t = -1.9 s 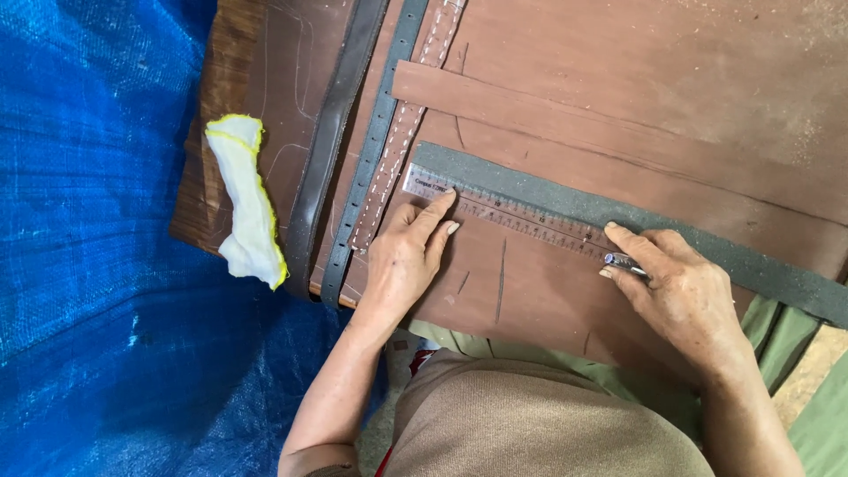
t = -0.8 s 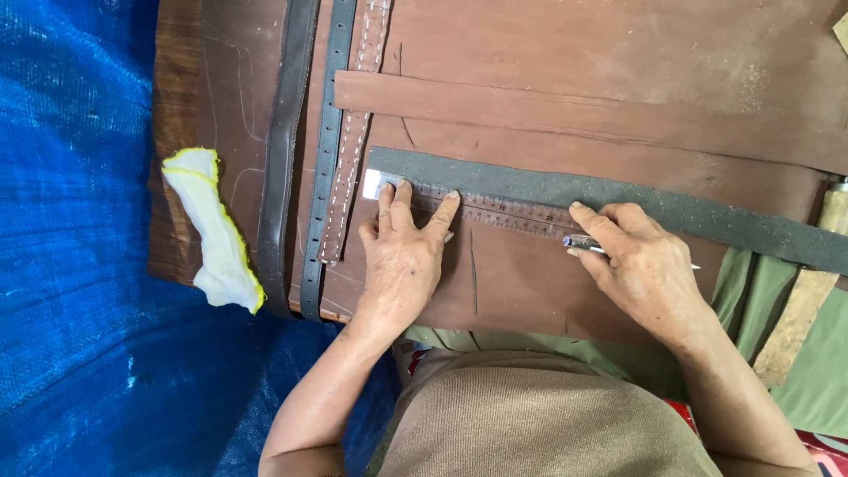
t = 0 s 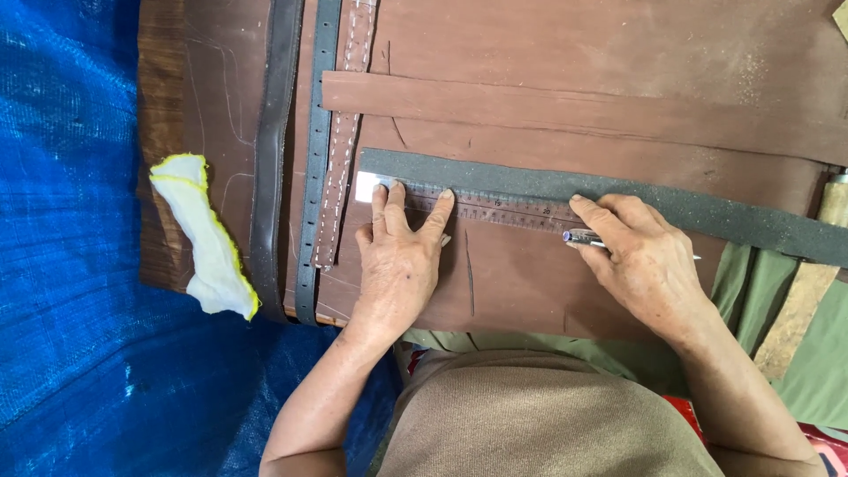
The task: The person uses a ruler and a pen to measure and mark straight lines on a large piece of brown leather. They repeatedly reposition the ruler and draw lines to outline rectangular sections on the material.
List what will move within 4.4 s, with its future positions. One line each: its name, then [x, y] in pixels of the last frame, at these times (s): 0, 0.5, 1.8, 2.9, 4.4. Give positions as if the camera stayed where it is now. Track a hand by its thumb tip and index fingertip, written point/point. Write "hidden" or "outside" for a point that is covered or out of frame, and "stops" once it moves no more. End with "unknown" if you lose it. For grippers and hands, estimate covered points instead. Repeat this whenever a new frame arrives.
clear plastic ruler: [477, 208] [491, 209] [496, 205] [498, 206] [490, 204]
ballpoint pen: [620, 245] [644, 245] [658, 241] [664, 241] [391, 159]
left hand: [440, 236]/[448, 195] [442, 232]/[448, 193] [448, 236]/[447, 193] [436, 236]/[469, 200] [459, 244]/[466, 216]
right hand: [588, 249]/[579, 201] [620, 244]/[630, 202] [628, 243]/[636, 209] [628, 244]/[637, 210] [364, 153]/[371, 158]

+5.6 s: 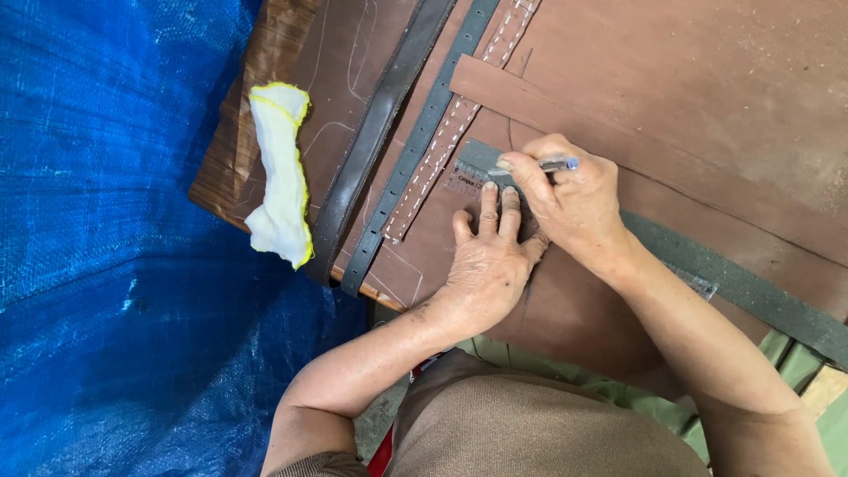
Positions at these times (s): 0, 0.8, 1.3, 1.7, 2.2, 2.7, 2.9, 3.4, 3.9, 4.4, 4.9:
clear plastic ruler: [580, 228] [578, 231] [576, 230] [577, 235] [578, 235] [581, 236] [583, 235] [582, 235] [584, 235] [578, 234] [594, 252]
ballpoint pen: [539, 166] [587, 190] [633, 209] [672, 227] [703, 241] [730, 257] [748, 266] [789, 284] [830, 307] [699, 297] [685, 301]
left hand: [528, 258]/[544, 229] [532, 260]/[548, 227] [532, 259]/[547, 226] [534, 259]/[547, 226] [530, 258]/[547, 226] [531, 254]/[554, 222] [532, 254]/[557, 223] [530, 254]/[556, 222] [532, 254]/[554, 222] [543, 291]/[557, 267] [487, 218]/[492, 197]
right hand: [506, 151]/[518, 160] [555, 171]/[572, 187] [603, 189]/[617, 210] [640, 206]/[653, 228] [676, 216]/[683, 238] [706, 237]/[710, 264] [724, 242]/[725, 271] [768, 259]/[766, 280] [819, 280]/[804, 300] [678, 304]/[697, 273] [675, 322]/[686, 295]

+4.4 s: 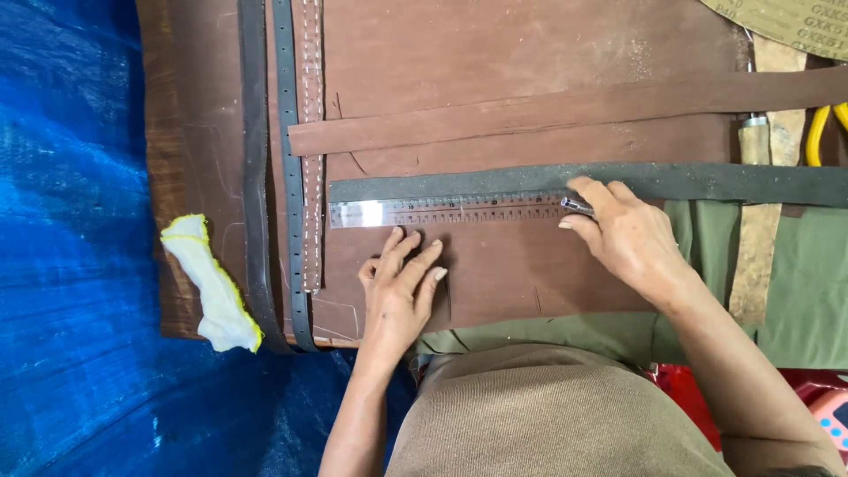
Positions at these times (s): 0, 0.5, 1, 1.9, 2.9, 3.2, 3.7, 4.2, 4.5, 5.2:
clear plastic ruler: [458, 209] [464, 219] [465, 243] [502, 288] [503, 278] [503, 275] [490, 259] [473, 239] [467, 224] [460, 217]
ballpoint pen: [583, 208] [578, 216] [600, 258] [643, 275] [644, 254] [653, 243] [669, 257] [630, 246] [621, 230] [616, 223]
left hand: [442, 272]/[441, 247] [353, 239]/[350, 222] [345, 236]/[331, 217] [320, 212]/[319, 189] [334, 213]/[323, 191] [349, 253]/[341, 238] [363, 258]/[356, 238] [347, 241]/[338, 233] [343, 235]/[335, 223] [343, 226]/[335, 217]
right hand: [569, 223]/[572, 189] [576, 240]/[580, 211] [580, 268]/[595, 268] [619, 287]/[615, 282] [617, 269]/[615, 268] [623, 258]/[615, 259] [635, 257]/[623, 249] [602, 261]/[600, 232] [591, 241]/[595, 225] [589, 231]/[590, 218]

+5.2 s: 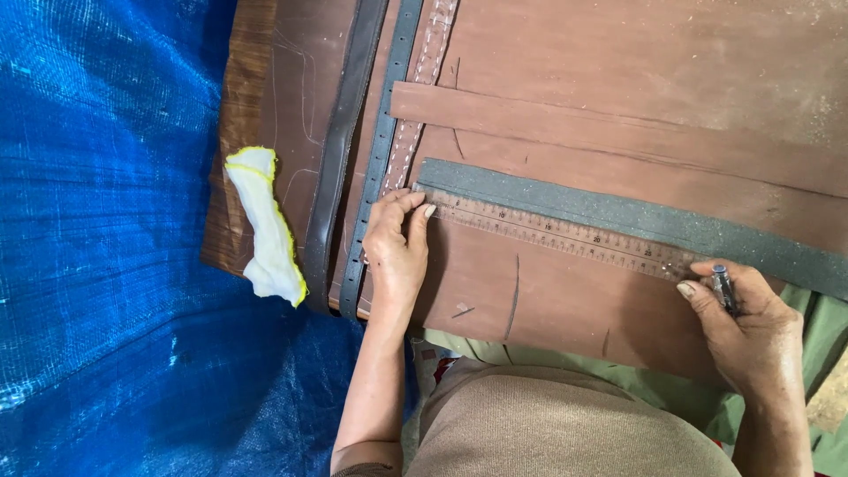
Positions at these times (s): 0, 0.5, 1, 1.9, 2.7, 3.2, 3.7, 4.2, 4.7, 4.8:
ballpoint pen: [726, 290] [726, 286] [728, 285] [724, 279] [723, 284] [717, 285] [708, 286] [702, 286] stops
left hand: [424, 207]/[419, 195] [425, 209]/[421, 193] [426, 211]/[421, 195] [427, 209]/[423, 193] [427, 209]/[426, 194] [426, 212]/[427, 195] [429, 214]/[430, 195] [433, 215]/[429, 197] [432, 220]/[438, 199] [431, 221]/[439, 199]
right hand: [689, 288]/[695, 275] [689, 285]/[698, 269] [693, 283]/[705, 266] [690, 274]/[702, 259] [690, 279]/[702, 263] [684, 278]/[697, 261] [678, 278]/[690, 265] [679, 281]/[685, 247] stops

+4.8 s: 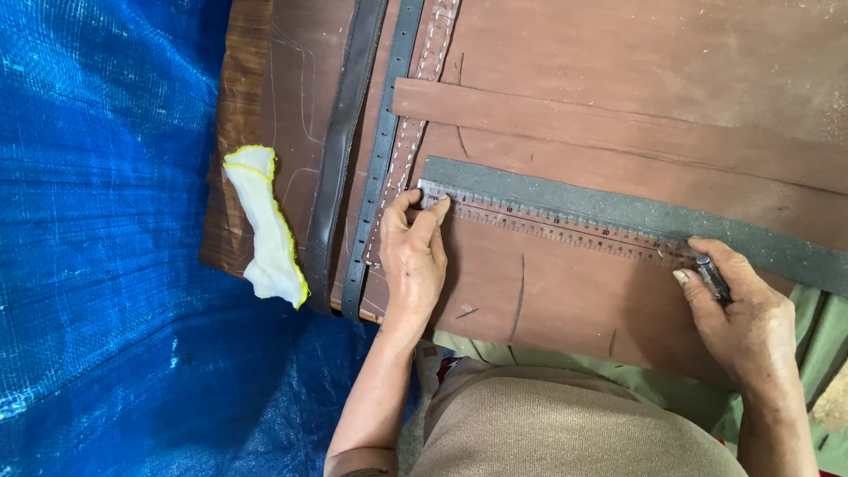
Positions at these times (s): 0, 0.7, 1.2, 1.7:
left hand: [435, 221]/[443, 199] [441, 220]/[439, 199] [452, 221]/[457, 203] [470, 255]/[517, 213]

